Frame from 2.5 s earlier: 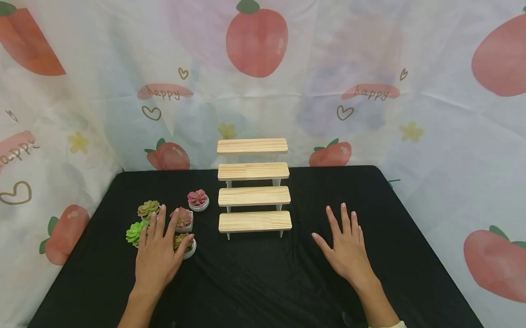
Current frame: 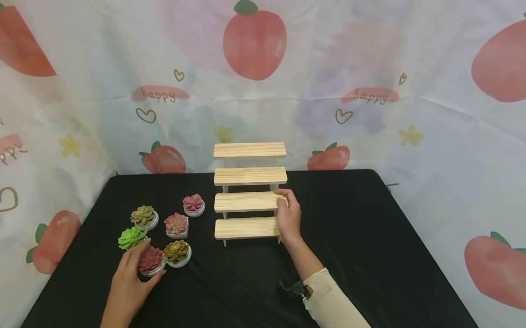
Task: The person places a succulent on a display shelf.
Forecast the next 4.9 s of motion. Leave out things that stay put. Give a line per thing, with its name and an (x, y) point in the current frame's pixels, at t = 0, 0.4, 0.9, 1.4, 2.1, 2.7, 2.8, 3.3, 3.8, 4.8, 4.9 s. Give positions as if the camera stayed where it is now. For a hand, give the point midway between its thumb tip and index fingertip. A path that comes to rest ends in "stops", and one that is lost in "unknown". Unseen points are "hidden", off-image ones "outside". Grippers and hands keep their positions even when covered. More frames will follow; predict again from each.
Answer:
dark red succulent in round white pot: (151, 261) (152, 262) (152, 261) (150, 260) (148, 249) (151, 241) (151, 240) (152, 232) (160, 226) (167, 217) (168, 215)
left hand: (169, 256) (169, 258) (169, 257) (167, 256) (164, 246) (167, 237) (168, 236) (168, 230) (175, 224) (182, 216) (184, 214)

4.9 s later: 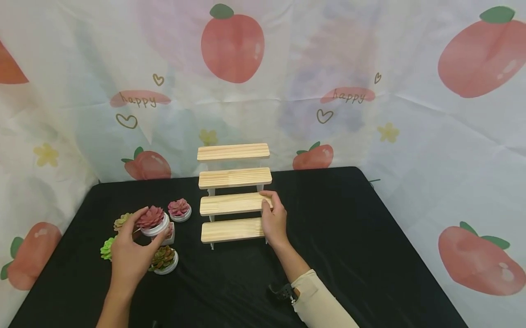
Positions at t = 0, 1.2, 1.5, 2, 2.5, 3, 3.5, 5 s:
dark red succulent in round white pot: (152, 220) (169, 213) (169, 209) (174, 205) (180, 197) (186, 191) (190, 186) (201, 164)
left hand: (168, 219) (183, 212) (184, 209) (189, 204) (194, 195) (200, 190) (204, 185) (213, 165)

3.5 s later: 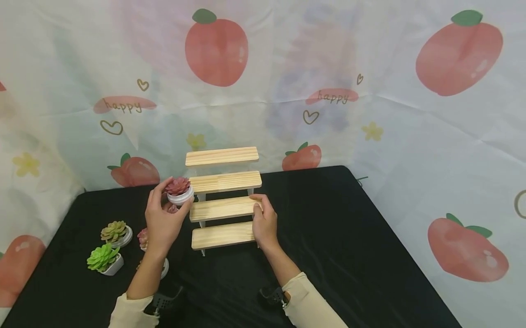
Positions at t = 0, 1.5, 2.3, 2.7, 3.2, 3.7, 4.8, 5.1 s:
dark red succulent in round white pot: (179, 190) (189, 168) (193, 157) (201, 152) (204, 149) stops
left hand: (193, 189) (201, 168) (205, 157) (214, 153) (217, 150) stops

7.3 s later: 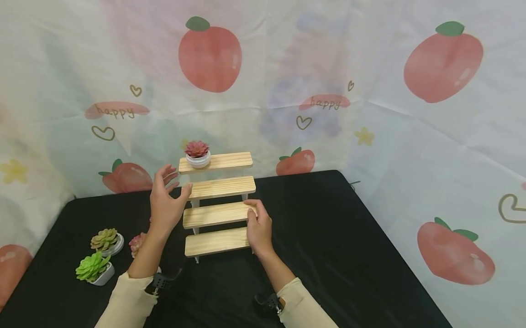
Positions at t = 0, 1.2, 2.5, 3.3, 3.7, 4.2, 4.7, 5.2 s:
left hand: (192, 174) (180, 212) (163, 226) (163, 236) (163, 239) (161, 242) (159, 240) (156, 240)

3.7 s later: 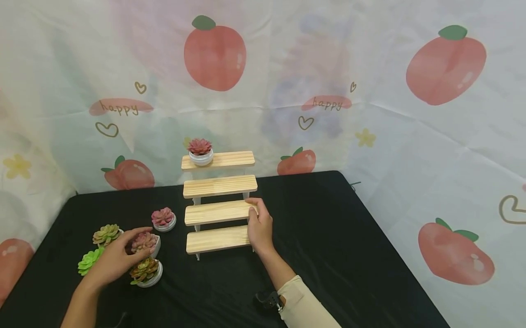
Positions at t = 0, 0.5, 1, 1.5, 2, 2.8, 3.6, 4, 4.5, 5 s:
pale pink succulent in square white pot: (146, 244) (146, 244) (145, 240) (146, 239) (146, 238) (146, 235) (141, 225) (144, 218) (149, 211) (160, 204)
left hand: (164, 236) (162, 239) (160, 237) (158, 237) (157, 236) (155, 237) (150, 225) (152, 219) (158, 211) (170, 206)

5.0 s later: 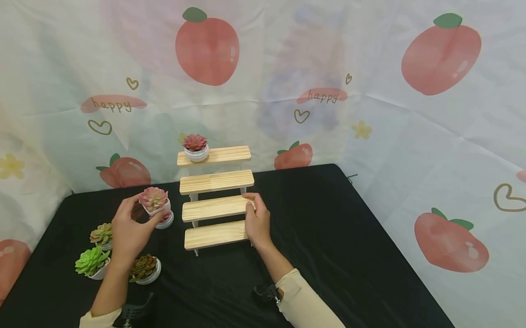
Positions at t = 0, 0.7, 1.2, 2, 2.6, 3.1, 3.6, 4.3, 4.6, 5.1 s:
pale pink succulent in square white pot: (155, 201) (176, 191) (191, 187) (207, 176) (215, 171) (217, 168) (220, 164) (224, 157) (226, 152) (229, 148)
left hand: (167, 203) (187, 194) (203, 190) (219, 179) (226, 174) (228, 171) (229, 164) (234, 157) (237, 153) (238, 149)

